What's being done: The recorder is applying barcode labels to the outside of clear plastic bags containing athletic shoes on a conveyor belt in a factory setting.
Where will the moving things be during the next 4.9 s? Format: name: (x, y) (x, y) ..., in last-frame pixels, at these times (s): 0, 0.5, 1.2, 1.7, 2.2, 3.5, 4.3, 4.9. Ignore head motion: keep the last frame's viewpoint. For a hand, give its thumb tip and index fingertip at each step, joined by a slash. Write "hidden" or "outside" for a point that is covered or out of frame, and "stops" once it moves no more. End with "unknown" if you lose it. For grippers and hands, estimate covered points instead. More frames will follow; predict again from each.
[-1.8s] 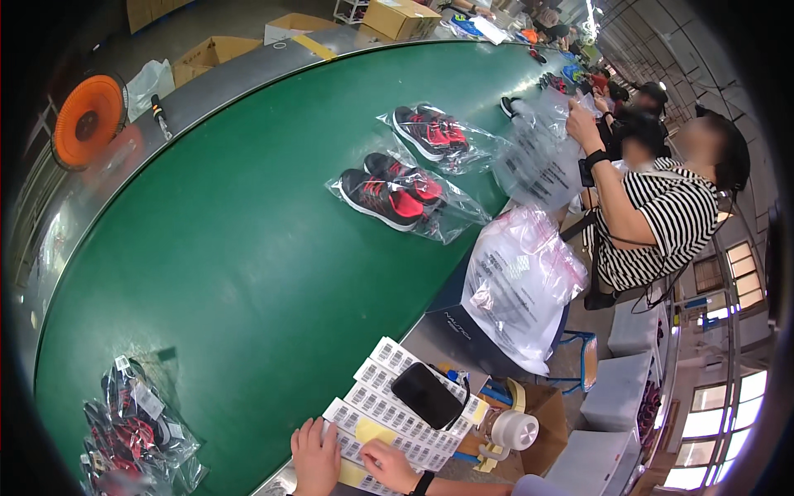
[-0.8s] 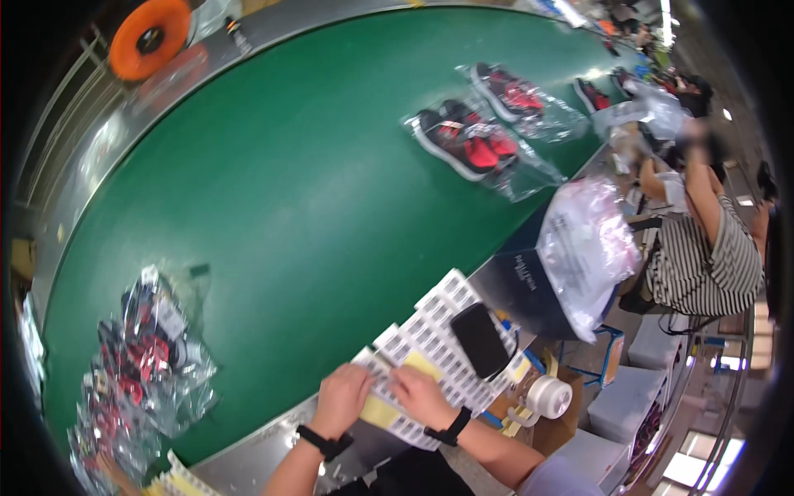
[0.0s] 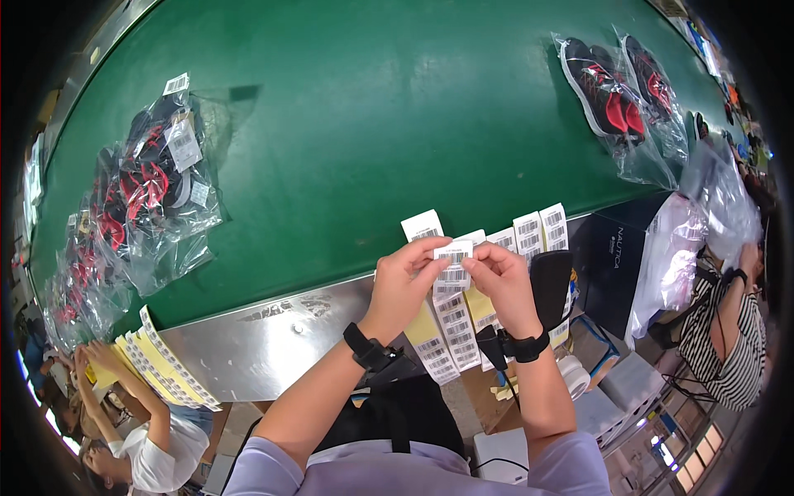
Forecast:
barcode label strip with yellow backing: (453, 291) (455, 287) (457, 284) (452, 272) (464, 281) (507, 286) (499, 292) (492, 289)
bagged pair of black-red shoes: (605, 102) (605, 102) (605, 102) (605, 102) (538, 98) (285, 98) (307, 92) (307, 92)
bagged pair of black-red shoes: (654, 87) (654, 87) (654, 87) (654, 87) (654, 87) (654, 87) (654, 87) (568, 83)
white barcode label: (454, 254) (455, 249) (460, 247) (560, 218) (607, 87) (385, 25) (381, 48) (381, 48)
left hand: (445, 263)/(448, 244) (445, 260)/(448, 246) (448, 256)/(451, 244) (443, 259)/(440, 234) (458, 271)/(459, 248) (500, 284)/(506, 257) (493, 283)/(496, 259) (484, 284)/(486, 262)
right hand: (466, 262)/(467, 267) (465, 253)/(465, 245) (472, 253)/(478, 248) (529, 217)/(535, 214) (559, 115)/(600, 106) (422, 33)/(421, 33) (552, 70)/(555, 59) (540, 97)/(531, 84)

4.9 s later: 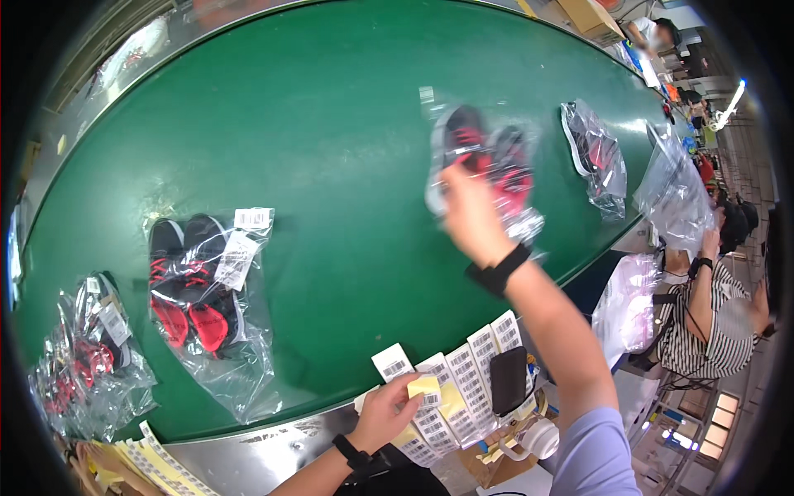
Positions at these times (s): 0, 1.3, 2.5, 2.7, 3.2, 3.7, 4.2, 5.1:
barcode label strip with yellow backing: (427, 404) (430, 407) (415, 397) (420, 393) (430, 394) (445, 395) (447, 393) (450, 390)
bagged pair of black-red shoes: (486, 171) (260, 258) (260, 258) (260, 258) (260, 258) (260, 258) (260, 258) (225, 283)
white barcode label: hidden (424, 388) (411, 380) (417, 375) (400, 276) (373, 128) (320, 131) (274, 192)
left hand: (418, 401)/(419, 379) (415, 394)/(417, 382) (408, 382)/(410, 371) (411, 379)/(413, 368) (424, 386)/(421, 360) (443, 386)/(440, 359) (431, 393)/(425, 376) (446, 393)/(449, 366)
right hand: (456, 195)/(444, 182) (441, 396)/(442, 387) (427, 388)/(426, 378) (431, 387)/(430, 380) (444, 385)/(445, 382) (346, 181)/(380, 140) (302, 186)/(328, 140) (293, 175)/(296, 179)

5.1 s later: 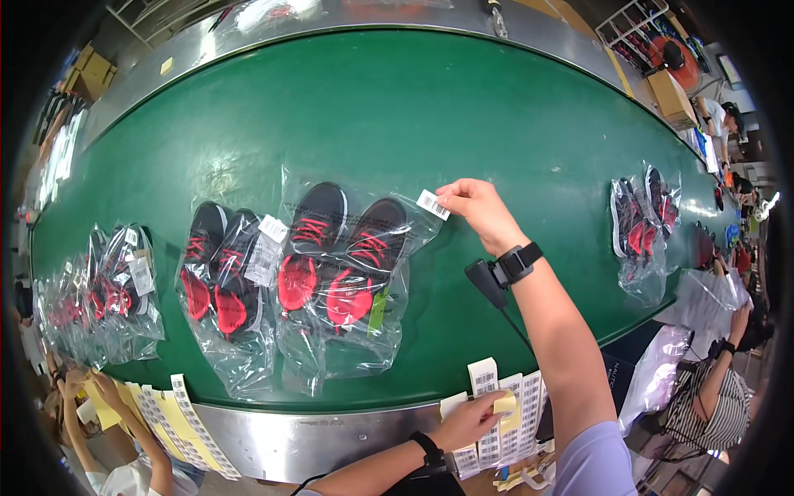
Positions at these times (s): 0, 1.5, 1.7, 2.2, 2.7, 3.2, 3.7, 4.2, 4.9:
barcode label strip with yellow backing: (500, 415) (478, 411) (487, 411) (493, 411) (492, 415) (504, 412) (508, 411) (511, 401) (514, 402)
bagged pair of black-red shoes: (345, 267) (320, 282) stops
bagged pair of black-red shoes: (635, 231) (635, 231) (635, 231) (635, 231) (635, 231) (635, 231) (635, 231) (635, 231) (429, 271)
white barcode label: (433, 205) (402, 229) stops
white barcode label: hidden hidden hidden (517, 403) (512, 405) (518, 403) (521, 401) (520, 396) (530, 205)
left hand: (496, 417)/(505, 394) (472, 402)/(473, 392) (475, 403)/(477, 395) (486, 403)/(488, 394) (485, 409)/(489, 395) (503, 406)/(504, 398) (510, 406)/(511, 396) stops
right hand: (439, 196)/(440, 200) (511, 373)/(510, 368) (502, 402)/(506, 394) (502, 407)/(504, 393) (505, 405)/(504, 394) (516, 404)/(517, 397) (520, 403)/(525, 398) (527, 405)/(530, 402) (520, 197)/(518, 200)

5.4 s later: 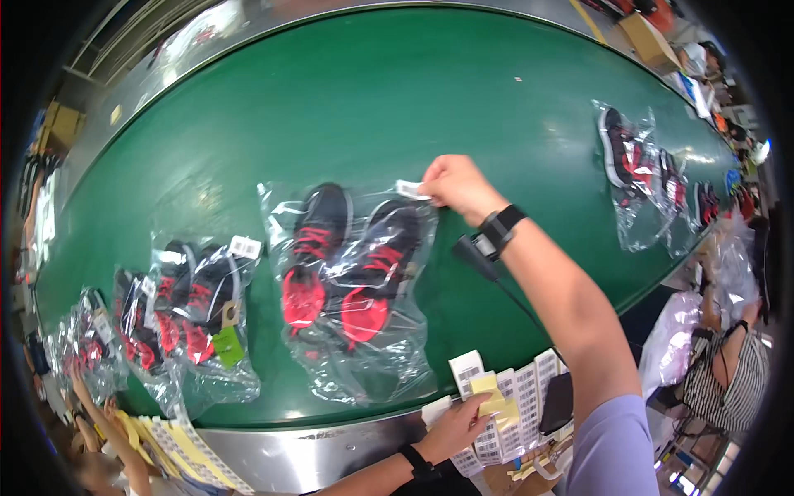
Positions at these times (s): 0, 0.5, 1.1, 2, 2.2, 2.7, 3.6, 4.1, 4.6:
barcode label strip with yellow backing: (486, 410) (482, 408) (480, 399) (491, 400) (491, 394) (495, 389) (508, 402) (512, 410) (508, 416)
bagged pair of black-red shoes: (347, 279) (321, 289) stops
bagged pair of black-red shoes: (627, 161) (618, 152) (438, 246) (438, 246) (438, 246) (438, 246) (437, 255) (439, 262) (422, 260)
white barcode label: (413, 190) (373, 228) stops
white barcode label: hidden hidden hidden (501, 398) (502, 397) (545, 342) (540, 233) (529, 251) (496, 260)
left hand: (488, 420)/(487, 397) (478, 416)/(475, 404) (481, 406)/(484, 393) (489, 400)/(490, 389) (490, 399)/(490, 383) (499, 402)/(497, 378) (513, 405)/(513, 385) stops
right hand: (417, 189)/(424, 184) (608, 184)/(612, 172) (500, 347)/(497, 339) (507, 393)/(508, 388) (509, 396)/(511, 392) (559, 327)/(558, 325) (514, 265)/(540, 242) (534, 252)/(534, 255) (491, 256)/(498, 260)

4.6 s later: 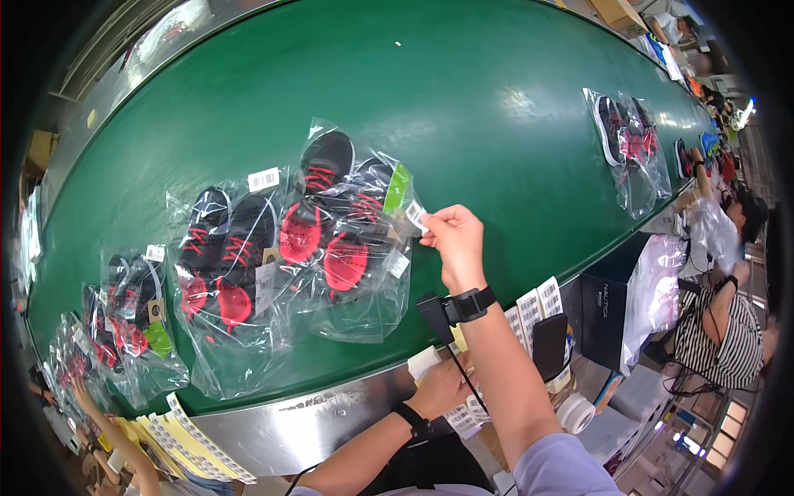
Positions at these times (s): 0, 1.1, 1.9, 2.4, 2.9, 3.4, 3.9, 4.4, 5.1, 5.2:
barcode label strip with yellow backing: (469, 391) hidden (481, 349) (482, 345) (483, 347) (486, 342) (484, 343) (491, 347) (497, 352) (499, 352)
bagged pair of black-red shoes: (341, 226) (272, 225) stops
bagged pair of black-red shoes: (614, 136) (618, 132) (434, 229) (434, 229) (434, 229) (434, 229) (434, 229) (373, 219) (378, 216) (380, 219)
white barcode label: (417, 216) (290, 168) stops
white barcode label: hidden hidden hidden (504, 346) (506, 347) (519, 351) (516, 209) (462, 109) (464, 167) (460, 167)
left hand: (474, 377)/(473, 355) (463, 381)/(463, 360) (484, 355)/(489, 344) (481, 348)/(488, 339) (482, 350)/(489, 341) (485, 338)/(487, 338) (493, 357)/(493, 343) (499, 362)/(497, 346) (504, 361)/(503, 344) (506, 360)/(502, 345)
right hand: (423, 214)/(431, 217) (604, 168)/(605, 161) (516, 281)/(512, 277) (498, 350)/(495, 338) (499, 354)/(498, 346) (509, 362)/(510, 359) (505, 231)/(512, 210) (447, 158)/(471, 128) (477, 181)/(480, 186) (464, 178)/(467, 184)

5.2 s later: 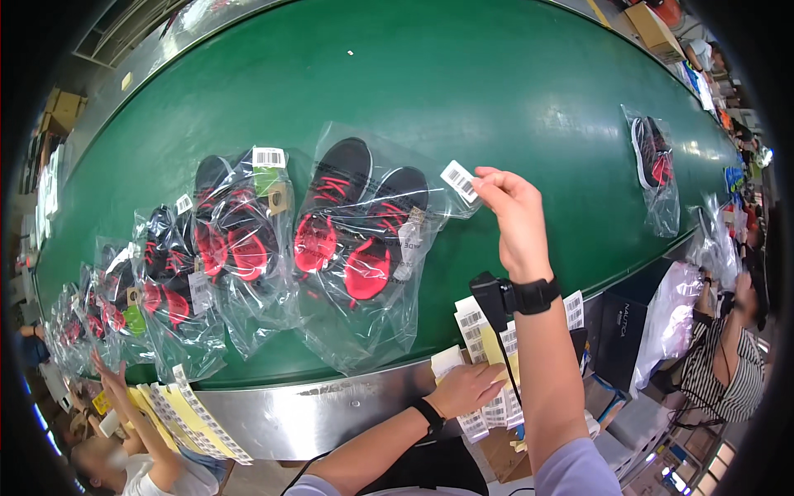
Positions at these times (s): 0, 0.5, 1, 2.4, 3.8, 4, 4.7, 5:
barcode label strip with yellow backing: (495, 376) (489, 368) (487, 367) (494, 347) (498, 337) (500, 337) (499, 335) (511, 342)
bagged pair of black-red shoes: (360, 233) (364, 233) (349, 251) stops
bagged pair of black-red shoes: (653, 159) (653, 159) (651, 152) (432, 230) stops
white barcode label: (460, 181) (450, 206) (373, 219) stops
white barcode label: hidden hidden hidden (505, 357) (507, 356) (509, 356) (534, 241) (505, 133)
left hand: (501, 385)/(500, 369) (495, 386)/(496, 368) (492, 388)/(497, 372) (500, 367)/(504, 351) (502, 350)/(508, 337) (504, 348)/(510, 336) (505, 355)/(511, 340) (512, 370)/(518, 344)
right hand: (476, 183)/(480, 190) (450, 210)/(458, 192) (629, 184)/(631, 172) (507, 362)/(510, 360) (511, 364)/(514, 357) (510, 364)/(513, 359) (542, 243)/(545, 241) (479, 166)/(502, 145)

